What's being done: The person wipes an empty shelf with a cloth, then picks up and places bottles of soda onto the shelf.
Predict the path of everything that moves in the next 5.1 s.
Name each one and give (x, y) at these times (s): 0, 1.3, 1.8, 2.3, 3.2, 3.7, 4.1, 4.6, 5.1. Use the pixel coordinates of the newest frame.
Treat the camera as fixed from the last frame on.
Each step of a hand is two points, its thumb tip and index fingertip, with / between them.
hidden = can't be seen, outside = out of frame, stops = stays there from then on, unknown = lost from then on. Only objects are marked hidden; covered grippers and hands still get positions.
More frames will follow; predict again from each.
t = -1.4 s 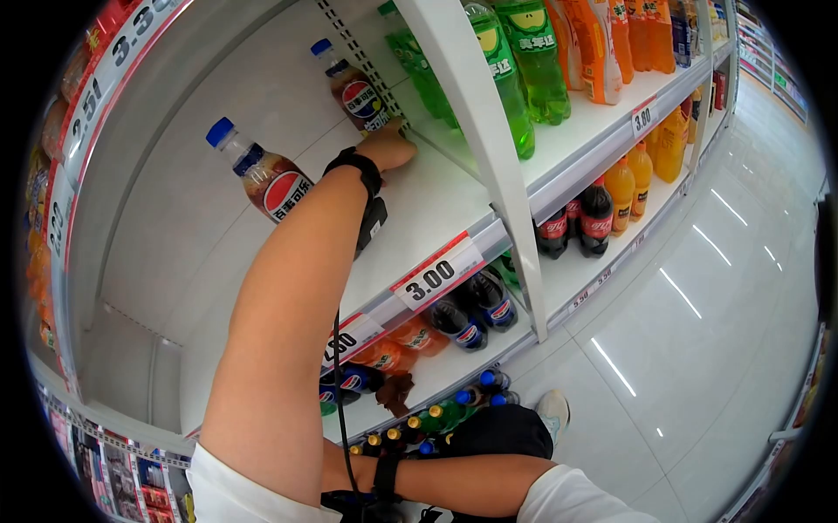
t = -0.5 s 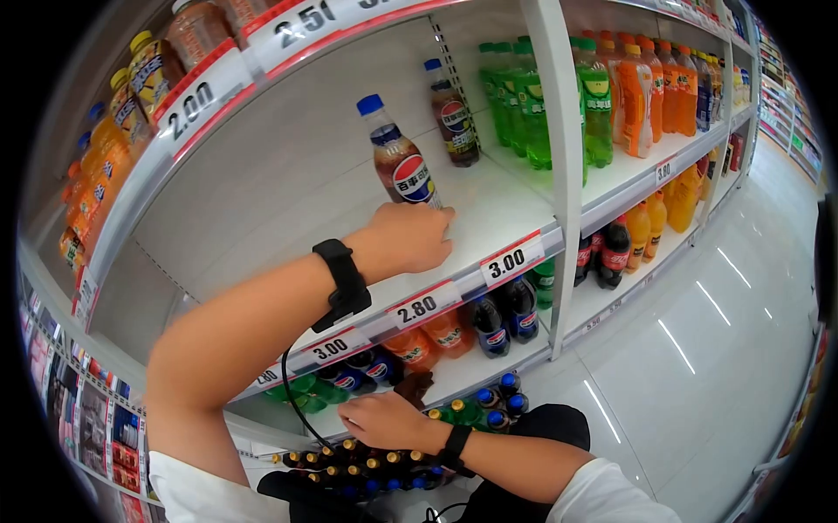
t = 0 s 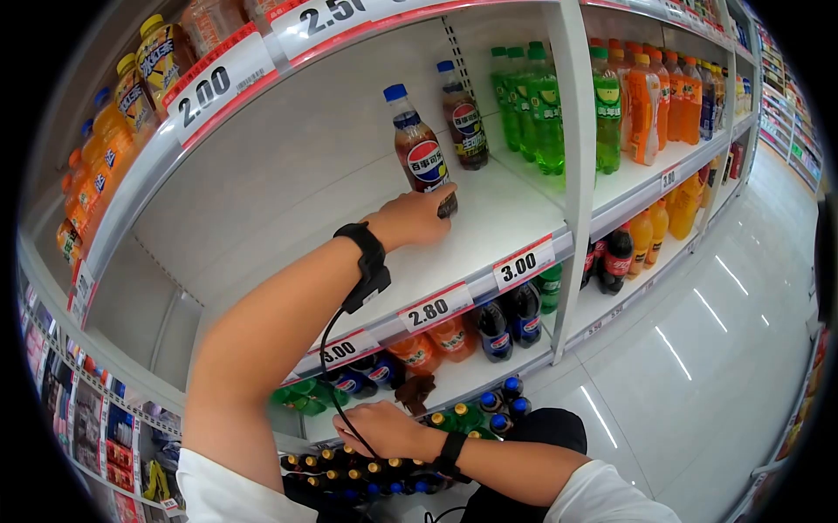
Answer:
Pepsi bottle with blue cap and yellow label band: (422, 157) (433, 130) (402, 181) hidden hidden hidden hidden hidden hidden
Pepsi bottle with blue cap and yellow label band: hidden hidden hidden (432, 466) hidden hidden (431, 474) (411, 484) (371, 485)
left hand: (444, 219)/(448, 187) (453, 179)/(455, 152) (426, 437)/(434, 421) (343, 446)/(347, 442) (347, 454)/(349, 450) (358, 454)/(363, 449) (365, 453)/(370, 450) (397, 468)/(400, 463) (423, 509)/(426, 477)
right hand: (346, 428)/(352, 425) (343, 423)/(349, 418) (383, 420)/(387, 414) (427, 405)/(430, 403) (448, 477)/(431, 463) (450, 474)/(429, 468) (456, 469)/(433, 460) (448, 483)/(440, 480) (384, 489)/(384, 480)

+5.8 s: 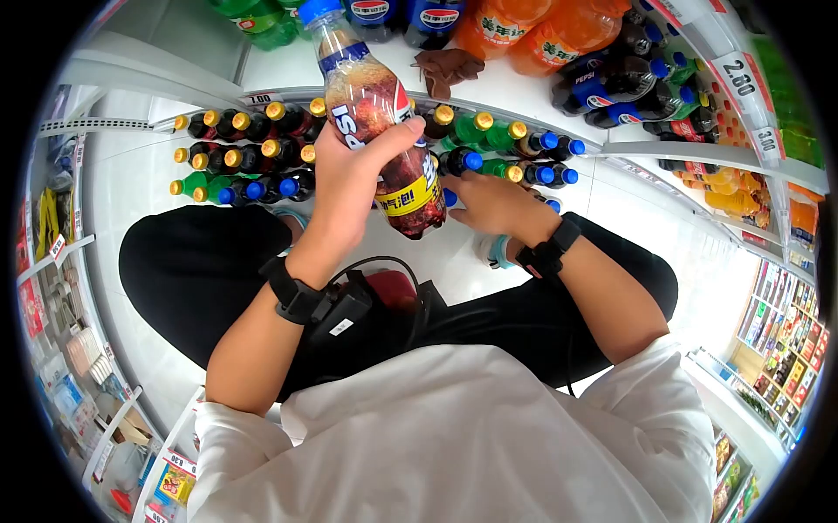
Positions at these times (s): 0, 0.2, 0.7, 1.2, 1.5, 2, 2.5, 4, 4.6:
Pepsi bottle with blue cap and yellow label band: (381, 133) (372, 131) (385, 124) (412, 136) (400, 142) (430, 165) (436, 181) (448, 190) hidden
Pepsi bottle with blue cap and yellow label band: (448, 197) (450, 200) (455, 207) (461, 216) (466, 223) (548, 187) (549, 176) (531, 140) (528, 168)
left hand: (419, 122)/(398, 107) (412, 110)/(394, 104) (427, 111)/(408, 100) (390, 82)/(433, 100) (365, 84)/(422, 105) (405, 112)/(445, 127) (403, 124)/(457, 144) (416, 187)/(455, 152) unknown
right hand: (455, 213)/(447, 187) (452, 216)/(438, 187) (452, 220)/(443, 202) (460, 244)/(468, 231) (470, 256)/(478, 240) (567, 164)/(593, 128) (643, 97)/(644, 88) (517, 116)/(516, 98) (530, 128)/(523, 115)

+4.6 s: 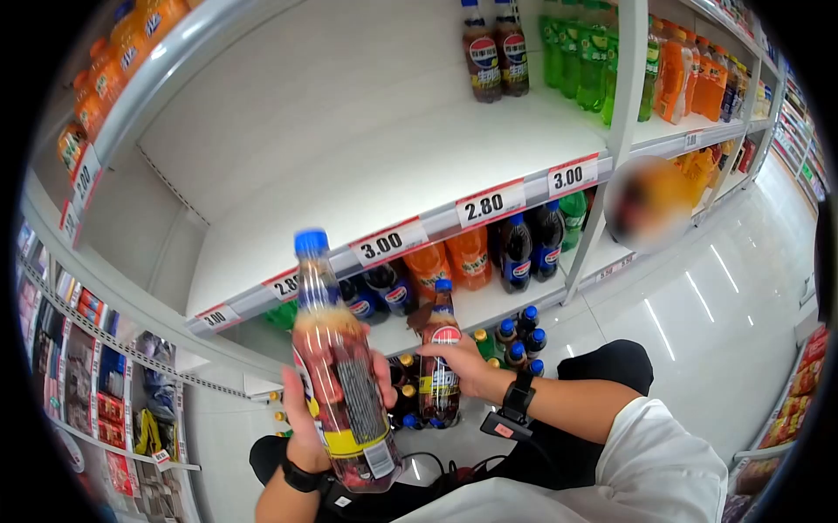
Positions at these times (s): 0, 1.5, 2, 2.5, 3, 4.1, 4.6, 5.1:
Pepsi bottle with blue cap and yellow label band: (340, 379) (531, 62) stops
Pepsi bottle with blue cap and yellow label band: (440, 363) (425, 336) (425, 336) (441, 340) (466, 334) (502, 133) (507, 63) (503, 63)
left hand: (276, 350)/(361, 328) (553, 51)/(528, 47) (551, 49)/(524, 47) (577, 176)/(571, 161) (464, 337)/(455, 297) (523, 100)/(497, 121) (529, 60)/(495, 55) (522, 60)/(496, 55)
right hand: (419, 347)/(426, 339) (415, 300)/(414, 312) (416, 299)/(409, 315) (426, 309)/(428, 312) (451, 310)/(462, 303) (524, 228)/(496, 227) (529, 213)/(504, 221) (517, 213)/(496, 230)

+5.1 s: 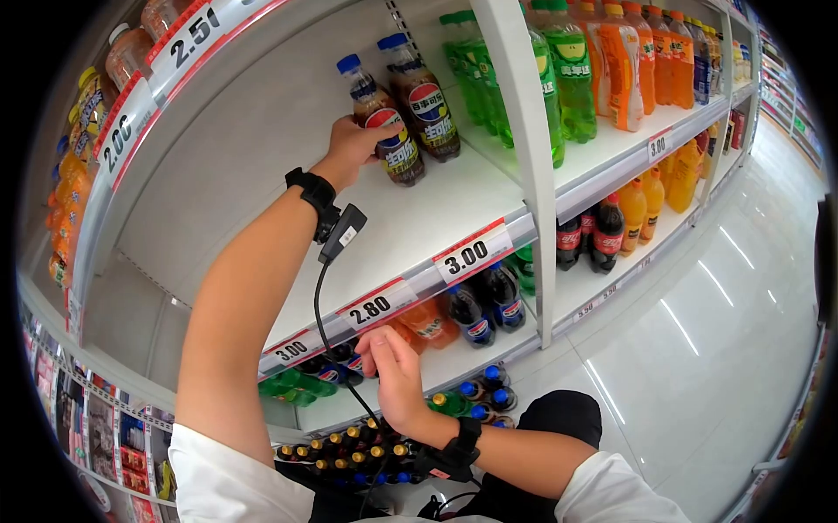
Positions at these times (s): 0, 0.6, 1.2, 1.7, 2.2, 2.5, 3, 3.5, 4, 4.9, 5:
Pepsi bottle with blue cap and yellow label band: hidden hidden hidden (401, 436) (458, 421) (461, 418) (417, 431) (334, 443) (331, 436) (313, 439) (315, 440)
Pepsi bottle with blue cap and yellow label band: hidden hidden hidden (466, 390) (466, 390) (466, 390) (466, 390) (466, 390) (466, 390) (441, 406) (414, 411)
left hand: (401, 120)/(382, 118) (405, 114)/(381, 109) (358, 120)/(351, 107) (283, 436)/(283, 424) (317, 449)/(316, 442) (316, 450)/(318, 444) (329, 449)/(333, 444) (372, 454)/(347, 426) (356, 450)/(343, 432) (344, 451)/(330, 433) (348, 455)/(329, 433)
right hand: (374, 331)/(357, 349) (362, 343)/(352, 361) (358, 344)/(349, 362) (389, 331)/(388, 340) (471, 410)/(477, 395) (473, 413)/(477, 398) (435, 408)/(448, 395) (331, 433)/(341, 425) (409, 385)/(426, 373) (436, 390)/(448, 375) (410, 392)/(422, 377)

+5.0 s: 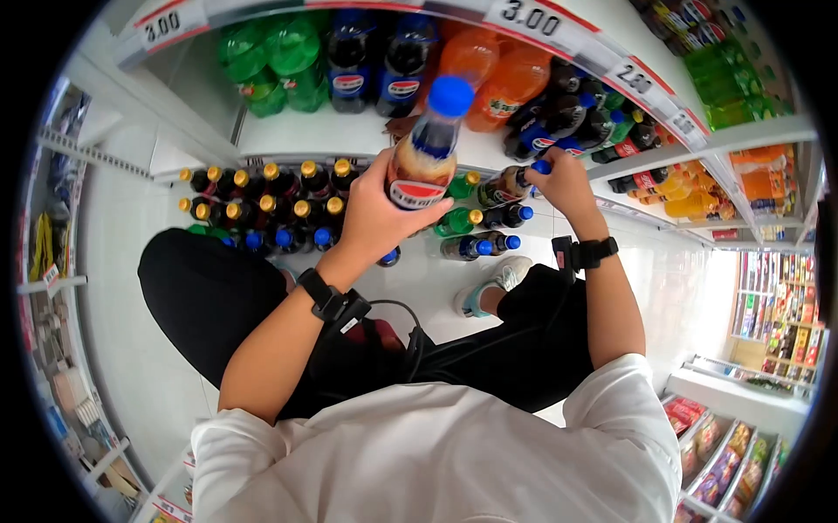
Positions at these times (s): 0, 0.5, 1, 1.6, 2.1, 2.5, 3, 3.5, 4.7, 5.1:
Pepsi bottle with blue cap and yellow label band: (424, 160) (812, 229) (772, 97) (731, 73) (718, 58) (722, 60) hidden hidden (712, 51) (712, 51)
Pepsi bottle with blue cap and yellow label band: (509, 184) (587, 225) (586, 189) (604, 161) (616, 162) (616, 157) (625, 173) (594, 187) (702, 33) (701, 32)
left hand: (445, 205)/(416, 159) (770, 209)/(751, 150) (759, 87)/(741, 52) (726, 79)/(710, 52) (720, 69)/(700, 40) (725, 72)/(703, 28) (600, 169)/(611, 144) (557, 213)/(558, 152) (721, 52)/(702, 23) (722, 54)/(705, 27)
right hand: (534, 163)/(550, 156) (595, 179)/(608, 173) (591, 178)/(598, 178) (610, 137)/(610, 137) (617, 141)/(616, 140) (615, 136)/(618, 135) (624, 135)/(629, 148) (622, 158)/(624, 159) (717, 165)/(690, 155) (715, 161)/(688, 152)

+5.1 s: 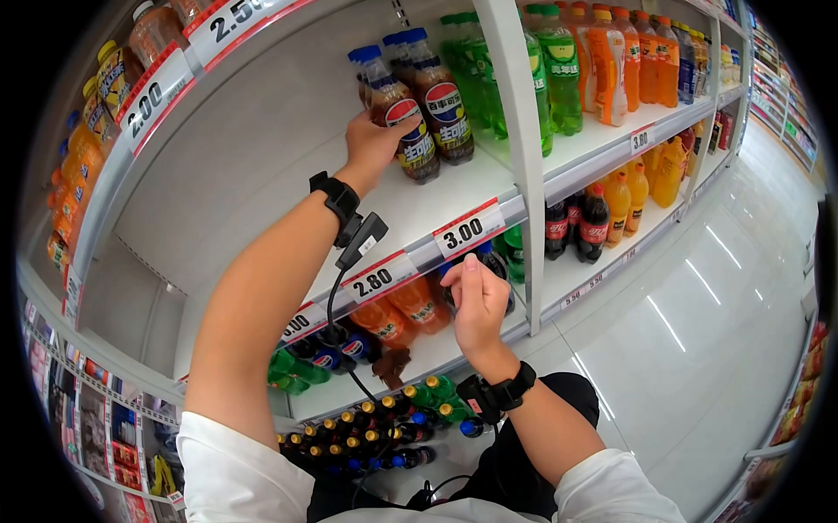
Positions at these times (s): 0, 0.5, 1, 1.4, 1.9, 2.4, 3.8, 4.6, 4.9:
Pepsi bottle with blue cap and yellow label band: (402, 123) (404, 125) hidden hidden hidden hidden (389, 104) stops
Pepsi bottle with blue cap and wide blue shoulder label: (470, 426) (470, 426) (470, 426) (470, 426) (465, 430) (406, 454) (323, 405) (432, 118) (455, 113)
Pepsi bottle with blue cap and yellow label band: hidden hidden (477, 413) (477, 413) (477, 413) hidden hidden (419, 404) (414, 413)
left hand: (420, 115)/(399, 111) (402, 111)/(373, 103) (314, 422)/(313, 411) (305, 424)/(310, 418) (322, 433)/(326, 428) (395, 478)/(385, 445) (296, 460)/(319, 416) (454, 114)/(436, 108) (481, 114)/(457, 107)
right hand: (471, 255)/(445, 281) (457, 262)/(437, 290) (380, 323)/(381, 339) (432, 408)/(449, 401) (459, 431)/(463, 414) (379, 437)/(389, 434) (431, 441)/(440, 429) (435, 418)/(433, 402) (428, 416)/(426, 401)

